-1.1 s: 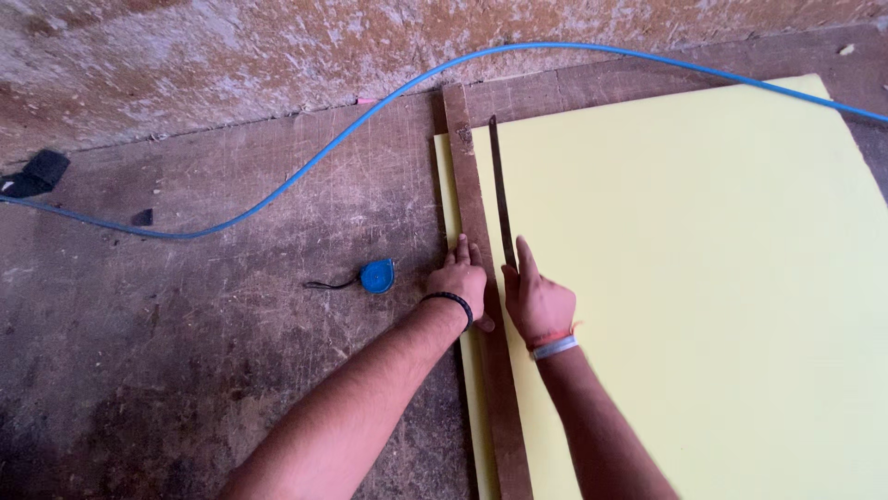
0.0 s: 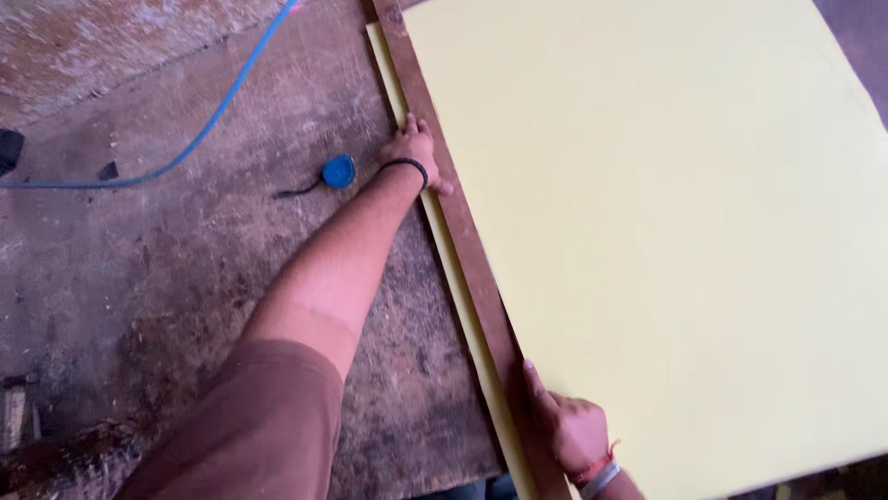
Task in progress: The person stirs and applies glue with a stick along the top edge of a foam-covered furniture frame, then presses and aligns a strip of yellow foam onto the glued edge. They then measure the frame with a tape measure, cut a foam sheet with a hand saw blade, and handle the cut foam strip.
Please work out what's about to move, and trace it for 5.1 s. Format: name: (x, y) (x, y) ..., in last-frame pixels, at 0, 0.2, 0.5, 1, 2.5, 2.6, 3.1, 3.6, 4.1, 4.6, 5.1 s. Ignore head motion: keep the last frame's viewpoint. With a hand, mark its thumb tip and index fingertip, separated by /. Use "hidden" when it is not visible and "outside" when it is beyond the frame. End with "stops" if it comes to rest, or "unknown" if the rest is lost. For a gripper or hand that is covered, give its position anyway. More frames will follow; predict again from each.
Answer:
metal saw blade: (512, 331) (506, 319) (526, 385) outside (729, 459) (732, 472) outside (552, 385) (649, 372) (794, 288) (533, 246)
long wooden straightedge: (466, 247) (466, 247) (466, 247) (466, 247) (466, 247) (466, 247) (466, 247) (466, 247) (526, 267) (630, 183) (588, 151)
large yellow foam sheet: (659, 229) (659, 229) (659, 229) (659, 229) (716, 267) (720, 270) (695, 281) stops
long yellow foam strip: hidden hidden hidden (462, 274) (462, 274) (462, 274) (462, 274) (462, 274) (477, 277) (463, 252) (385, 343)
left hand: (450, 193)/(424, 123) (481, 276)/(461, 234) (500, 372)/(482, 293) (496, 367)/(478, 288) (510, 363)/(491, 285) (512, 366)/(491, 287) (513, 362)/(495, 286) (516, 360)/(498, 292) (522, 334)/(466, 293) (488, 318)/(470, 305) (388, 451)/(363, 430)
right hand: (536, 395)/(524, 347) (528, 381)/(520, 340) (541, 445)/(537, 406) outside outside outside outside (557, 467)/(562, 461) (643, 456)/(637, 452) (774, 371)/(782, 369) (568, 291)/(582, 259)

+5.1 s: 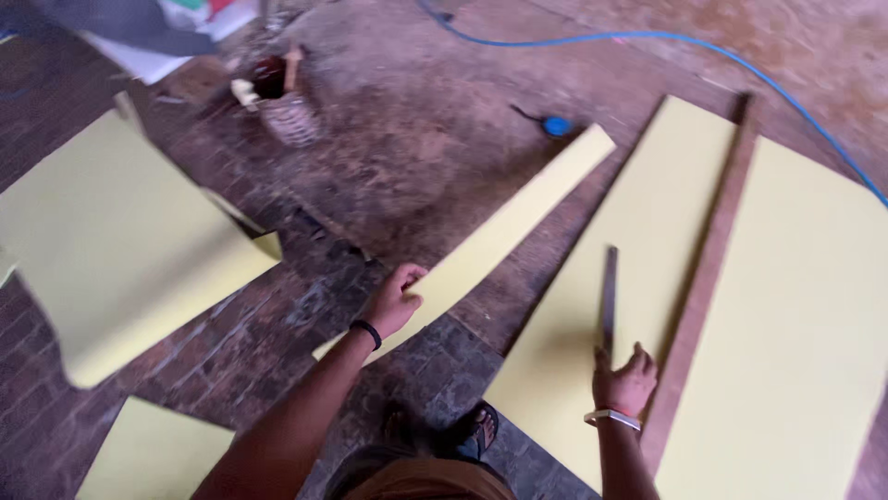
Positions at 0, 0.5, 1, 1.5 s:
long yellow foam strip: (479, 250) (237, 357) outside outside
left hand: (418, 297)/(421, 272) (120, 479)/(121, 450) outside outside
right hand: (599, 346)/(627, 340) (280, 268)/(270, 271) outside outside

